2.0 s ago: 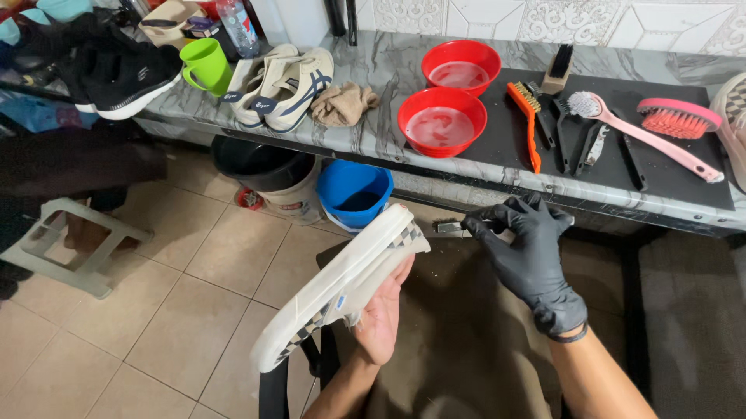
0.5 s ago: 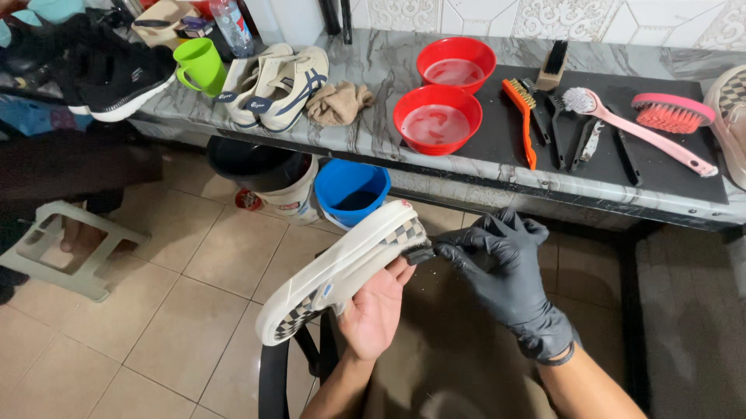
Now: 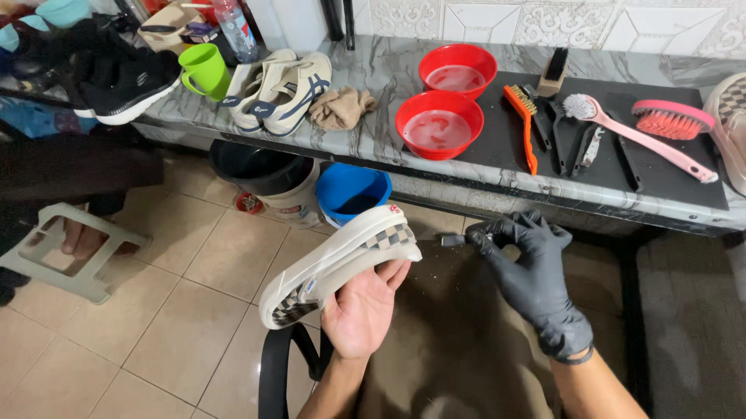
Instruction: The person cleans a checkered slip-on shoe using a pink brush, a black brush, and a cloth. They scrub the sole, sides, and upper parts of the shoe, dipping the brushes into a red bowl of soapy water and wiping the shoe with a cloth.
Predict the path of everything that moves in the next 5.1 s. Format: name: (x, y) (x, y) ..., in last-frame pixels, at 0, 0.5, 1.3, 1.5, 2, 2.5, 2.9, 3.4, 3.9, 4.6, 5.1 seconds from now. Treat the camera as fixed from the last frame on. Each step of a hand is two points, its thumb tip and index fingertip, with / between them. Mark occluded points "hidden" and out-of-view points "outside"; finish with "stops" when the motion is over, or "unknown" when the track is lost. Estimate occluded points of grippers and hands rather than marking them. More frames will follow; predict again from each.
checkered slip-on shoe: (338, 265) (354, 254) (338, 273) (335, 277) (338, 279) (340, 276) (336, 276) (337, 280) stops
small black brush: (472, 239) (450, 250) (439, 259) (446, 256) (442, 255) (440, 247) (447, 252) (446, 252) (454, 245) (460, 242) (439, 258)
left hand: (323, 281)/(371, 231) (332, 272)/(379, 234) (341, 296)/(375, 243) (342, 299)/(388, 243) (343, 300)/(389, 241) (345, 304)/(392, 244) (336, 299)/(363, 241) (347, 302)/(369, 247) (348, 306)/(374, 249) (344, 306)/(376, 247) (342, 303)/(382, 244)
right hand: (470, 244)/(473, 250) (453, 253)/(450, 249) (447, 258)/(451, 260) (452, 259)/(462, 266) (448, 255)/(463, 264) (449, 248)/(448, 249) (454, 251)/(460, 254) (448, 255)/(447, 255) (457, 253)/(457, 251) (465, 247)/(469, 251) (447, 255)/(444, 251)

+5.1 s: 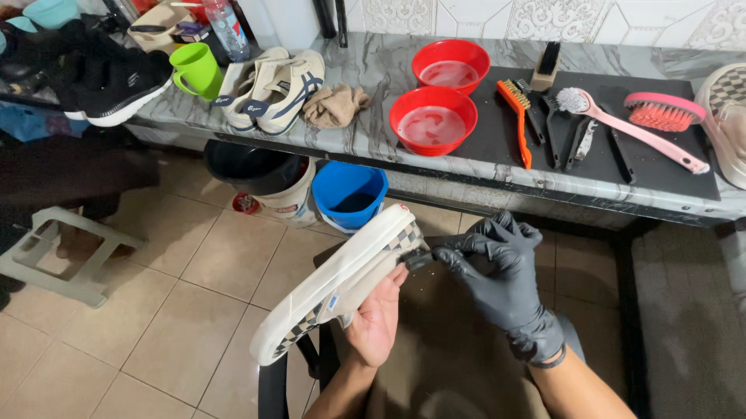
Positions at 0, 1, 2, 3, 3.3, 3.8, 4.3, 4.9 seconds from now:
checkered slip-on shoe: (338, 283) (337, 284) (329, 271) (308, 236) (325, 226) (316, 224) (338, 221) (360, 230)
small black brush: (437, 255) (442, 253) (493, 87) (578, 114) stops
beige cloth: (335, 106) (335, 106) (335, 106) (381, 248) (415, 287) (407, 290) (405, 254) (406, 200)
left hand: (341, 302)/(379, 243) (346, 305)/(381, 249) (376, 279)/(378, 253) (361, 272)/(354, 237) (360, 256)/(362, 226) (352, 254)/(345, 221) (365, 259)/(356, 216) (391, 270)/(396, 255)
right hand: (445, 252)/(442, 248) (450, 249)/(448, 247) (471, 112)/(481, 88) (398, 293)/(398, 268) (420, 300)/(417, 289) (412, 316)/(400, 288) (403, 294)/(401, 267) (384, 228)/(378, 200)

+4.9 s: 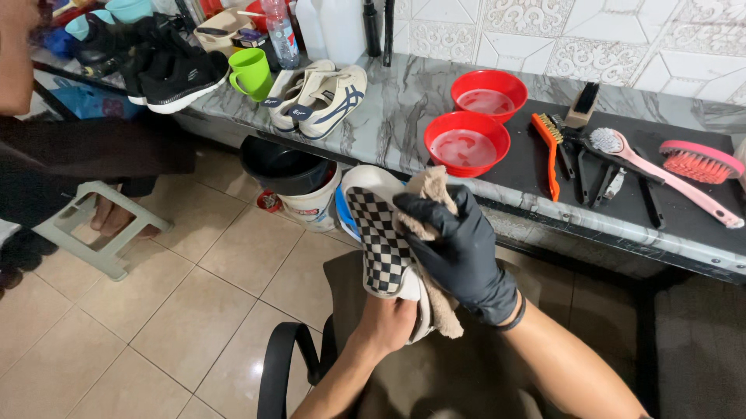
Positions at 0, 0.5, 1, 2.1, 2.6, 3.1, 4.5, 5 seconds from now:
checkered slip-on shoe: (381, 239) (382, 236) (380, 238) (403, 246) (422, 252) (422, 253) (429, 254) (438, 256)
small black brush: (606, 157) (606, 157) (606, 157) (606, 157) (600, 147) (491, 136) (462, 220) (490, 212)
beige cloth: (429, 215) (428, 238) (404, 187) (373, 113) stops
left hand: (406, 281)/(412, 268) (397, 282)/(397, 261) (400, 286)/(403, 273) (415, 289)/(407, 256) (424, 292)/(422, 259) (419, 295)/(423, 274) (431, 290)/(430, 265) (436, 296)/(438, 273)
right hand: (405, 238)/(404, 211) (417, 270)/(411, 248) (371, 110)/(382, 112) (658, 170)/(665, 149) (596, 162)/(602, 153) (511, 145)/(504, 135) (482, 246)/(467, 234) (471, 251)/(474, 230)

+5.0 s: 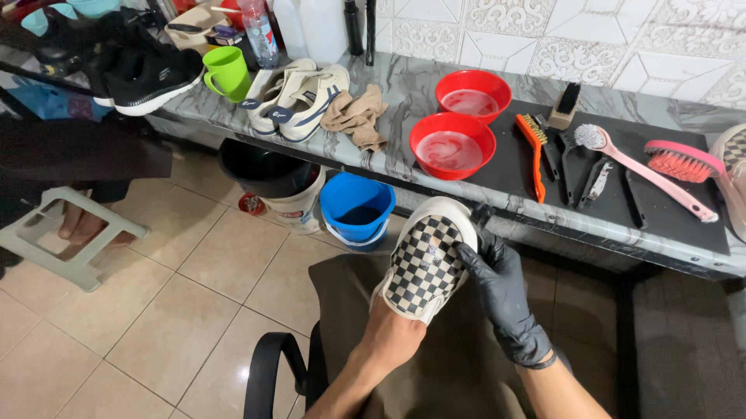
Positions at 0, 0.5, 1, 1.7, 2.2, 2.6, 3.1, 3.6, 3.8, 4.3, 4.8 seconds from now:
checkered slip-on shoe: (427, 262) (429, 264) (414, 270) (398, 277) (393, 280) (398, 279) (404, 274) (407, 277) (408, 275) (411, 277) (415, 280)
small black brush: (480, 221) (480, 229) (455, 261) (462, 247) (463, 243) (447, 267) (437, 277) (446, 272) (446, 267) (457, 266) (460, 271)
left hand: (425, 303)/(427, 279) (384, 291)/(427, 262) (405, 307)/(416, 263) (418, 321)/(413, 270) (441, 325)/(423, 272) (436, 327)/(422, 269) (410, 321)/(407, 268) (398, 319)/(405, 277) (396, 319)/(401, 275) (394, 315)/(402, 275) (396, 306)/(409, 272)
right hand: (460, 256)/(462, 235) (481, 258)/(478, 239) (479, 266)/(477, 278) (470, 257)/(474, 267) (475, 250)/(491, 267) (453, 267)/(451, 268) (455, 269)/(461, 272) (464, 265)/(472, 269) (472, 261)/(478, 270) (478, 262)/(487, 271) (471, 258)/(483, 260)

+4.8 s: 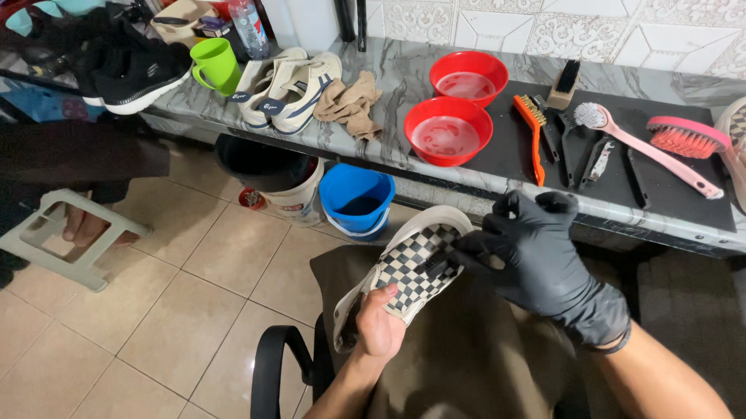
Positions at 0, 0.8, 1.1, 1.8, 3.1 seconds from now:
checkered slip-on shoe: (413, 268) (414, 268) (415, 267) (414, 254) (380, 267)
small black brush: (452, 258) (448, 249) (448, 246) (417, 292) (482, 114)
left hand: (394, 295)/(406, 260) (395, 289)/(411, 257) (397, 291)/(413, 258) (344, 272)/(412, 241) (409, 364)/(412, 328)
right hand: (466, 244)/(479, 245) (457, 249)/(466, 243) (457, 251)/(468, 249) (431, 275)/(438, 272) (508, 139)/(488, 120)

